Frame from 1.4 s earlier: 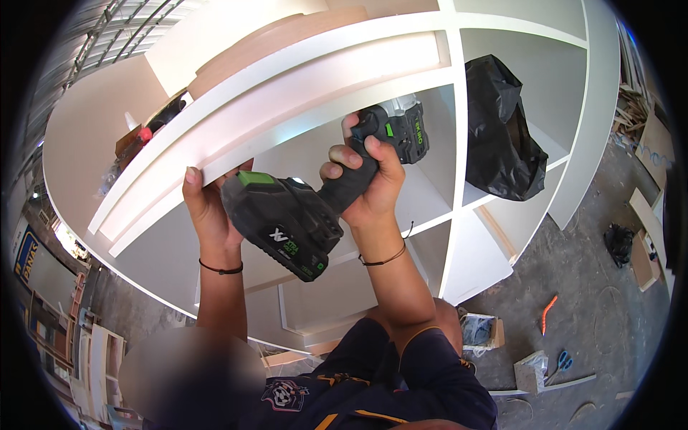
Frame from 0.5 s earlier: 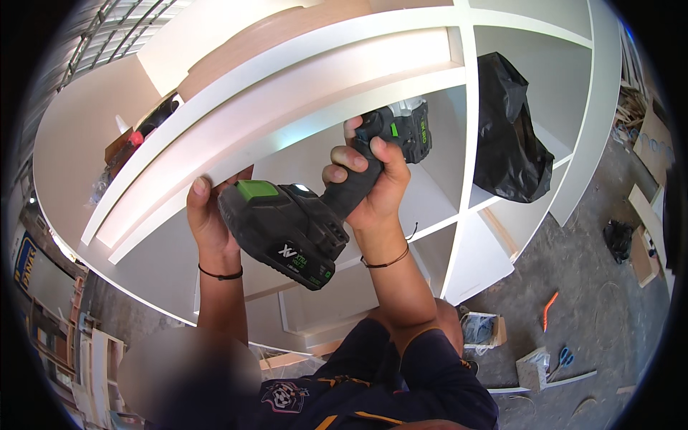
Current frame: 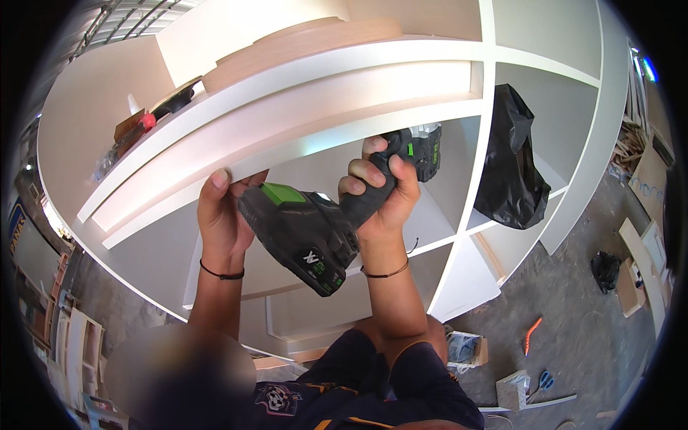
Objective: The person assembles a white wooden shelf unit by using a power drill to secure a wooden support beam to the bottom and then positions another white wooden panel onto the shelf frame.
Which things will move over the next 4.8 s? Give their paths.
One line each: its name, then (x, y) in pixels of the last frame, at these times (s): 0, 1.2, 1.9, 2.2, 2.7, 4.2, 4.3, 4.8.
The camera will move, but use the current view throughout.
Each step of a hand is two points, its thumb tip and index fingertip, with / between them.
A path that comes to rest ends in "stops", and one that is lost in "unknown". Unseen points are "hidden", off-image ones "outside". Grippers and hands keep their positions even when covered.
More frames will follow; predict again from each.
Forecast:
black and green cordless drill: (357, 206) (359, 205) (360, 207) (358, 208) (356, 207) (378, 211) (377, 220) (384, 227)
long white wooden beam: (274, 134) (268, 134) (269, 134) (269, 131) (268, 132) (276, 144) (273, 149) (279, 154)
left hand: (215, 171)/(239, 136) (215, 169)/(240, 139) (215, 170)/(237, 139) (213, 173)/(239, 140) (210, 176)/(241, 143) (312, 168)/(321, 143) (343, 133)/(348, 114) (389, 120)/(390, 104)
right hand: (398, 162)/(387, 129) (399, 164)/(389, 129) (400, 165)/(388, 133) (398, 165)/(388, 132) (395, 168)/(386, 134) (414, 172)/(400, 142) (416, 183)/(398, 148) (423, 193)/(408, 157)

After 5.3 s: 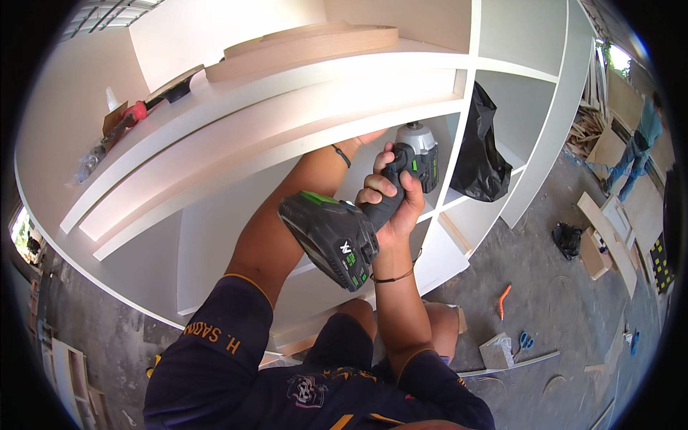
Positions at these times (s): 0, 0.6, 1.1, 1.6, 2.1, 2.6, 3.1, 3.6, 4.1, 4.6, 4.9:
black and green cordless drill: (373, 212) (378, 211) (385, 208) (389, 201) (390, 206) (391, 273) (463, 388) (510, 386) (497, 373) (503, 369) (503, 374)
long white wooden beam: (263, 129) (262, 125) (254, 125) (256, 129) (254, 134) (247, 119) (261, 109) (247, 106) (218, 78) (227, 76) (271, 134)
left hand: (381, 96)/(380, 82) (397, 88)/(395, 75) (409, 92)/(408, 78) (413, 95)/(419, 86) (265, 116)/(276, 100) (253, 162)/(258, 144) (247, 137)/(270, 124) (241, 141)/(247, 124) (227, 103)/(232, 95) (255, 114)/(257, 97) (307, 205)/(300, 172)
right hand: (409, 176)/(393, 147) (414, 175)/(401, 145) (422, 174)/(405, 143) (422, 173)/(403, 142) (423, 181)/(403, 151) (430, 226)/(417, 195) (506, 361)/(514, 321) (541, 359)/(545, 328) (508, 352)/(508, 332) (512, 352)/(512, 335) (513, 356)/(513, 339)

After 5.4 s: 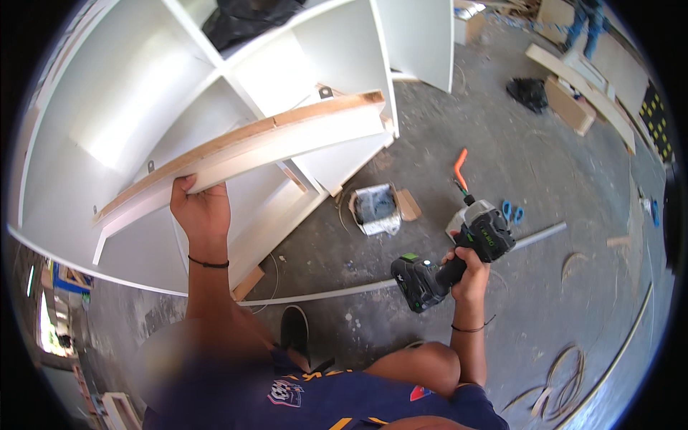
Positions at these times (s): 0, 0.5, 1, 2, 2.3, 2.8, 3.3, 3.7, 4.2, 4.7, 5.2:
black and green cordless drill: (454, 267) (489, 317) (493, 339) stops
long white wooden beam: (231, 154) (299, 209) (349, 242) (371, 270) (377, 275) (377, 283) (374, 289) (374, 289) (367, 291) (351, 314) (353, 313)
small metal angle bracket: (326, 92) (422, 203) (444, 262) (436, 275) (427, 292) (428, 307) (421, 319) (421, 319) (428, 313) (400, 323) (401, 321)
left hand: (187, 178)/(184, 156) (290, 217)/(296, 198) (331, 233)/(341, 215) (358, 265)/(364, 260) (360, 272)/(368, 272) (397, 319)/(398, 322) (396, 320)/(399, 324) (399, 309)/(401, 304) (366, 302)/(372, 275) (339, 321)/(340, 303) (368, 295)/(371, 294)
right hand: (462, 251)/(465, 228) (483, 314)/(497, 304) (487, 335)/(496, 335) (448, 295)/(450, 287) (447, 305)/(448, 294) (451, 308)/(451, 302) (450, 323)/(455, 314) (446, 352)/(456, 344) (428, 314)/(424, 293) (403, 325)/(395, 305) (403, 329)/(413, 299)

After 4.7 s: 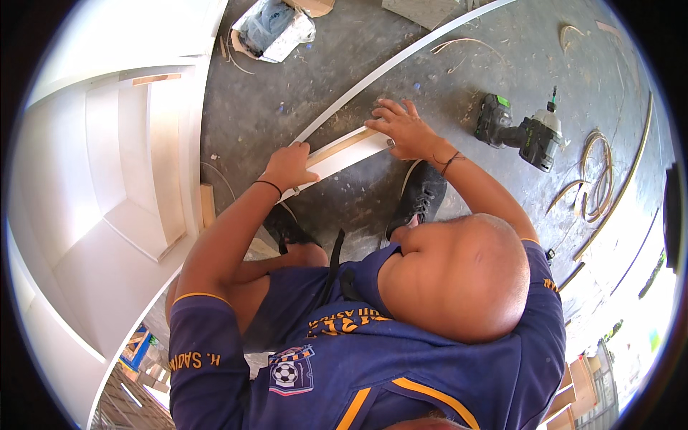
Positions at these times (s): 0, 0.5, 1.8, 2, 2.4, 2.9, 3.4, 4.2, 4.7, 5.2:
black and green cordless drill: (519, 135) (519, 135) (443, 160) (442, 154) (437, 155) (426, 162) (424, 157) (425, 159) (423, 160) (418, 164)
left hand: (317, 177)/(305, 155) (329, 128)/(333, 125) (382, 136)/(388, 139) (383, 135)/(391, 138) (386, 134)/(398, 138) (387, 133)/(400, 139) (388, 133)/(401, 139) (402, 141)/(407, 139) (404, 140)/(404, 142) (402, 139)/(402, 142)
right hand: (395, 143)/(371, 123) (397, 150)/(391, 107) (435, 168)/(443, 149) (436, 162)/(444, 144) (433, 163)/(441, 145) (434, 165)/(420, 134) (434, 161)/(421, 131) (434, 168)/(429, 138) stops

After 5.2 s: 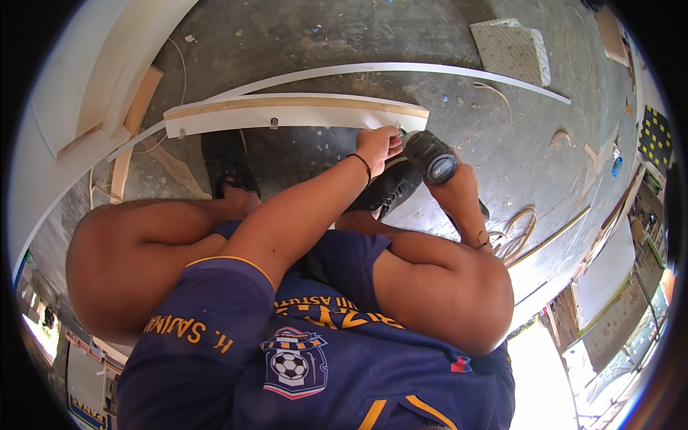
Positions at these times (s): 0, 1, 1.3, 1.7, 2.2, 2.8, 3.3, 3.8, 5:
black and green cordless drill: (437, 169) (480, 183) (496, 180) (490, 182) stops
long white wooden beam: (296, 111) (312, 98) (321, 82) (320, 87) (318, 85) (370, 58) (362, 52) stops
small metal angle bracket: (400, 130) (416, 132) (420, 134) (415, 136) (416, 135) (407, 156) (404, 145) (404, 144) (426, 137)
left hand: (397, 130)/(396, 133) (411, 133)/(406, 129) (415, 136)/(410, 131) (408, 136)/(405, 130) (411, 135)/(408, 133) (404, 152)/(402, 150) (396, 143)/(391, 143) (395, 134)/(390, 138) (416, 133)/(417, 134)
right hand: (427, 171)/(435, 143) (463, 178)/(475, 167) (500, 173)/(508, 173) (480, 180)/(489, 179) (438, 125)/(448, 111) (420, 154)/(426, 150) (416, 146)/(420, 136) (408, 148)/(410, 143) (425, 142)/(428, 135)

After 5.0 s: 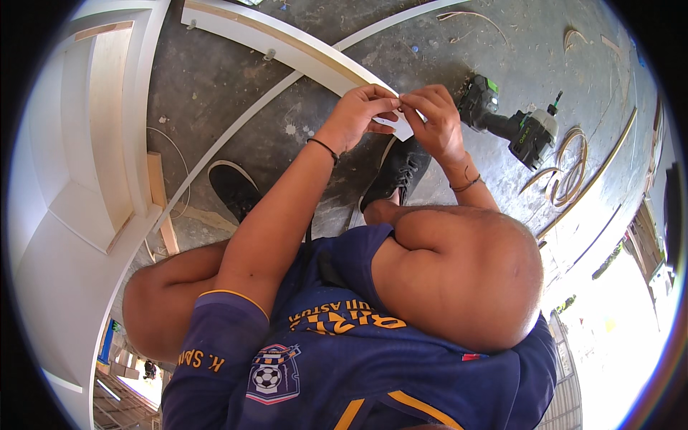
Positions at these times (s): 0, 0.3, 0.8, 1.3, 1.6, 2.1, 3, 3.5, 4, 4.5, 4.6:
small metal angle bracket: (399, 104) (399, 98) (401, 88) (402, 85) (404, 85) (403, 80) (402, 75) (404, 78) (406, 81) (391, 68) (375, 61)
left hand: (395, 102)/(398, 101) (391, 96)/(395, 98) (391, 88)/(397, 83) (394, 88)/(398, 81) (395, 85)/(398, 82) (395, 80)/(400, 75) (396, 79)/(397, 70) (398, 82)/(401, 75) (402, 84)/(403, 75) (380, 62)/(383, 54) (367, 58)/(371, 49)
right hand: (409, 107)/(406, 99) (408, 102)/(408, 94) (406, 99)/(406, 85) (407, 93)/(407, 86) (408, 90)/(408, 85) (406, 88)/(406, 84) (403, 88)/(404, 82) (402, 88)/(403, 83) (407, 87)/(405, 81) (414, 85)/(409, 77) (416, 82)/(414, 74)

